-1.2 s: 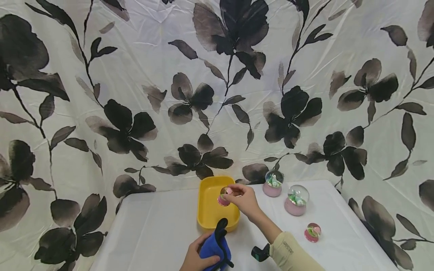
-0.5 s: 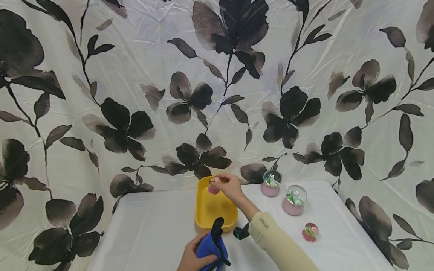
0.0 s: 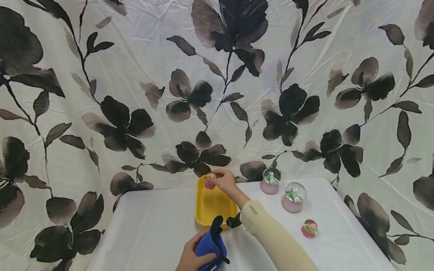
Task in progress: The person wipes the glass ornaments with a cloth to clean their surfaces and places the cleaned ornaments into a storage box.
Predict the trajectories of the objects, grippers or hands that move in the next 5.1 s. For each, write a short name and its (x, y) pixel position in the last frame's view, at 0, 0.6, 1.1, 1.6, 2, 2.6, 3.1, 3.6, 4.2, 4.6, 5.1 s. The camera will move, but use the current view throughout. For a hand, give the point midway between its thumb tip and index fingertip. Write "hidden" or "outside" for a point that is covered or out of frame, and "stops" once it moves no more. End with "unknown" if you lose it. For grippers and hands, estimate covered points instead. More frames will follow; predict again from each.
blue cloth with black trim: (212, 245) (211, 249) (210, 248) (210, 250) (211, 250) (211, 250) (213, 249) (214, 250) (214, 252) stops
right hand: (204, 175) (202, 178) (201, 180) (201, 183) (203, 185) (204, 184) (208, 177) (227, 179) (264, 191) (294, 199) (308, 215)

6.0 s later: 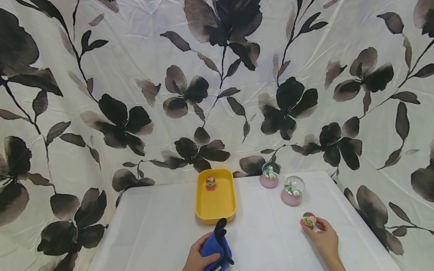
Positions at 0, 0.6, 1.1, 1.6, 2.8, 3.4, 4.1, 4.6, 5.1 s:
small glass globe with pink base: (308, 221) (308, 221) (308, 220) (307, 213) (286, 208) (268, 208) (247, 213) (238, 216) (233, 222)
blue cloth with black trim: (217, 247) (218, 246) (217, 247) hidden (216, 235) (222, 225) (227, 222) (226, 225) (224, 228)
right hand: (302, 221) (301, 222) (301, 221) (298, 214) (285, 207) (269, 205) (247, 208) (237, 213) (231, 217)

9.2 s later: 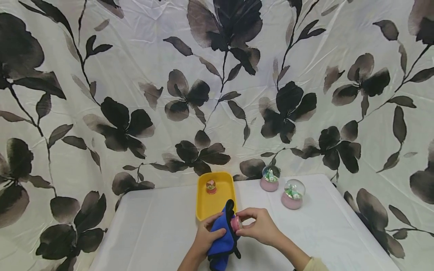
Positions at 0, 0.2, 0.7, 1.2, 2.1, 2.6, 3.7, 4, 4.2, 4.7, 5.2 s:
small glass globe with pink base: (235, 224) (233, 224) (234, 223) (236, 223) (230, 221) (237, 222) (233, 228) (234, 221) (230, 220) (226, 218) (231, 223)
left hand: (220, 217) (218, 216) (218, 216) (219, 217) (213, 214) (221, 220) (218, 225) (218, 221) (214, 216) (210, 213) (215, 222)
right hand: (230, 221) (228, 224) (228, 222) (229, 217) (225, 221) (228, 221) (227, 222) (224, 220) stops

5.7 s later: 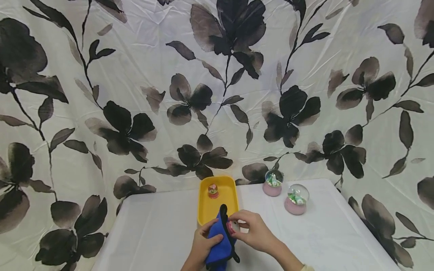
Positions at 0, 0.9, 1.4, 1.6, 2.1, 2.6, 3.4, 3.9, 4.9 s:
left hand: (216, 224) (216, 226) (215, 227) (212, 226) (219, 232) (214, 228) (217, 231) (215, 226) (217, 229)

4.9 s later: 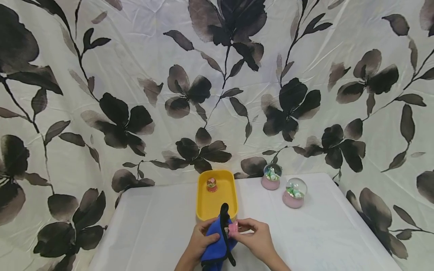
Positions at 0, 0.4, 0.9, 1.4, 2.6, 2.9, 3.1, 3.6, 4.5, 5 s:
small glass globe with pink base: (231, 229) (235, 233) (233, 231) (240, 233) (250, 226) (250, 226) (245, 227) (238, 229) (236, 229) (237, 233)
right hand: (227, 225) (225, 230) (230, 227) (231, 229) (236, 223) (237, 222) (235, 222) (227, 226) (227, 226) (228, 229)

